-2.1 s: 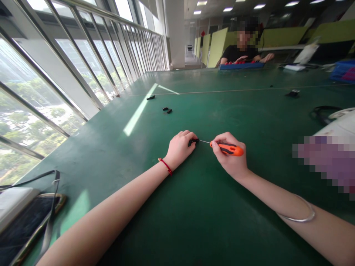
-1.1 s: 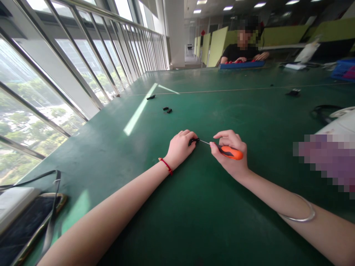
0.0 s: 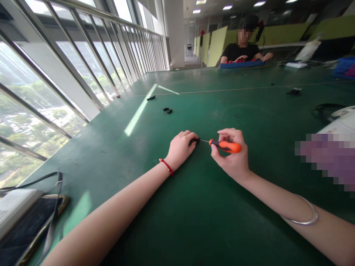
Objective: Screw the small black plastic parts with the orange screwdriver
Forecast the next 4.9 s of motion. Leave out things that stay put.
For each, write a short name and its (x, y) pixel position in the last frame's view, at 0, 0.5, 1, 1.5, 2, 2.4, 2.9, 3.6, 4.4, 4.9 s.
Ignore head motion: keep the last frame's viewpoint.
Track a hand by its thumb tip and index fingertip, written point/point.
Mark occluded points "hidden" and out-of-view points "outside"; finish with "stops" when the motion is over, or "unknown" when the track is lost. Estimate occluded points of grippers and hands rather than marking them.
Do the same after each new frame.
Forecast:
orange and black screwdriver: (224, 146) (224, 153) (223, 153) (222, 150) (225, 143) (226, 145) (225, 153) (225, 151) (225, 148) (225, 152)
right hand: (213, 146)/(217, 135) (211, 147)/(214, 139) (210, 148)/(211, 143) (212, 147)/(213, 139) (214, 144)/(219, 132) (213, 145)/(219, 133) (211, 146)/(213, 139) (212, 146)/(217, 134) (212, 146)/(216, 134) (211, 147)/(212, 145)

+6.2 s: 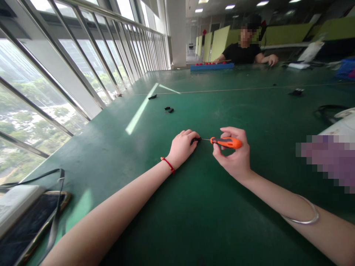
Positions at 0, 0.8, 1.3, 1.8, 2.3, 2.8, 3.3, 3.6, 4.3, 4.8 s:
orange and black screwdriver: (225, 142) (226, 152) (225, 152) (224, 141) (226, 152) (225, 152) (223, 140) (224, 147) (226, 152) (225, 143)
right hand: (215, 145)/(220, 132) (212, 147)/(216, 137) (212, 146)/(212, 144) (214, 145)/(218, 135) (212, 146)/(214, 139) (212, 146)/(212, 143) (214, 145)/(218, 135) (213, 145)/(215, 139) (212, 145)/(213, 144) (214, 143)/(217, 134)

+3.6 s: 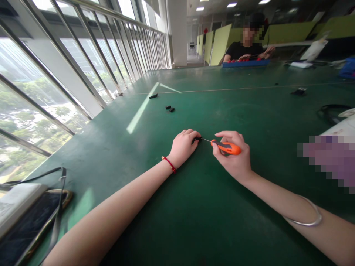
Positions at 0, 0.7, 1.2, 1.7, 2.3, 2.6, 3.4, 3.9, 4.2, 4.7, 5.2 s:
right hand: (215, 144)/(216, 138) (214, 144)/(214, 143) (215, 142)/(219, 134) (214, 144)/(217, 136) (214, 143)/(216, 140) (213, 143)/(215, 142) (215, 143)/(220, 131) (214, 144)/(218, 133) (216, 141)/(217, 140) (216, 143)/(218, 146) (215, 144)/(217, 149)

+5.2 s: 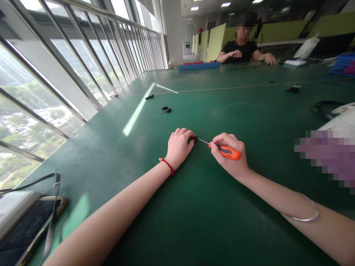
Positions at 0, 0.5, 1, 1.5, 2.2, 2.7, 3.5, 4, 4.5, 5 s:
right hand: (212, 144)/(214, 149) (211, 145)/(212, 148) (210, 146)/(211, 146) (210, 146)/(211, 144) (212, 145)/(212, 144) (211, 145)/(212, 140) (211, 145)/(212, 142) (212, 145)/(212, 140) (211, 146)/(212, 136) (210, 147)/(210, 142)

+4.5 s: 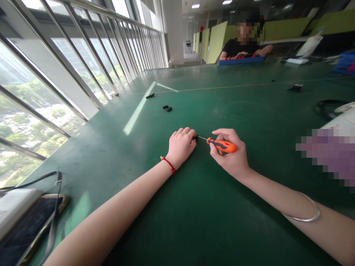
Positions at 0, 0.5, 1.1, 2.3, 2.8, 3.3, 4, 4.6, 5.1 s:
orange and black screwdriver: (221, 144) (221, 146) (224, 149) (216, 142) (217, 141) (217, 141) (214, 143) stops
small black plastic part: (195, 137) (195, 137) (195, 137) (194, 139) (196, 143) (169, 138) (96, 147) stops
left hand: (192, 140)/(194, 139) (192, 140)/(195, 139) (192, 139)/(195, 140) (197, 140)/(198, 139) (199, 145)/(200, 144) (173, 140)/(174, 139) (96, 146)/(93, 146) (95, 148)/(92, 148) (95, 148)/(93, 149)
right hand: (212, 145)/(213, 135) (211, 145)/(211, 141) (210, 145)/(211, 142) (209, 144)/(209, 137) (210, 143)/(209, 136) (209, 144)/(209, 137) (207, 146)/(207, 139) stops

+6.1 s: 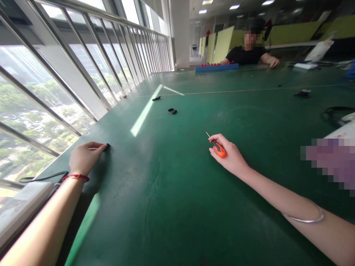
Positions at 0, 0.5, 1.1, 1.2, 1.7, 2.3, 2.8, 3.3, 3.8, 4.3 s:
orange and black screwdriver: (217, 147) (216, 147) (219, 146) (218, 147) (216, 149) (216, 147) (216, 147) (217, 146) (227, 143) (227, 150)
small black plastic part: (106, 146) (105, 147) (190, 143) (198, 143) (199, 148) (200, 149) (200, 150) (201, 149) (194, 142) (190, 142)
left hand: (108, 147)/(104, 148) (109, 146)/(103, 147) (190, 146)/(192, 145) (198, 146)/(200, 146) (200, 149)/(203, 149) (203, 152)/(205, 152) (203, 151)/(206, 151) (203, 153)/(207, 149) (195, 144)/(198, 142) (192, 144)/(194, 143)
right hand: (210, 150)/(210, 143) (211, 150)/(210, 143) (207, 147)/(207, 146) (208, 147)/(207, 145) (207, 151)/(203, 147) (209, 151)/(204, 144) (209, 150)/(205, 144) (210, 150)/(206, 143) (217, 141)/(213, 139) (217, 148)/(218, 149)

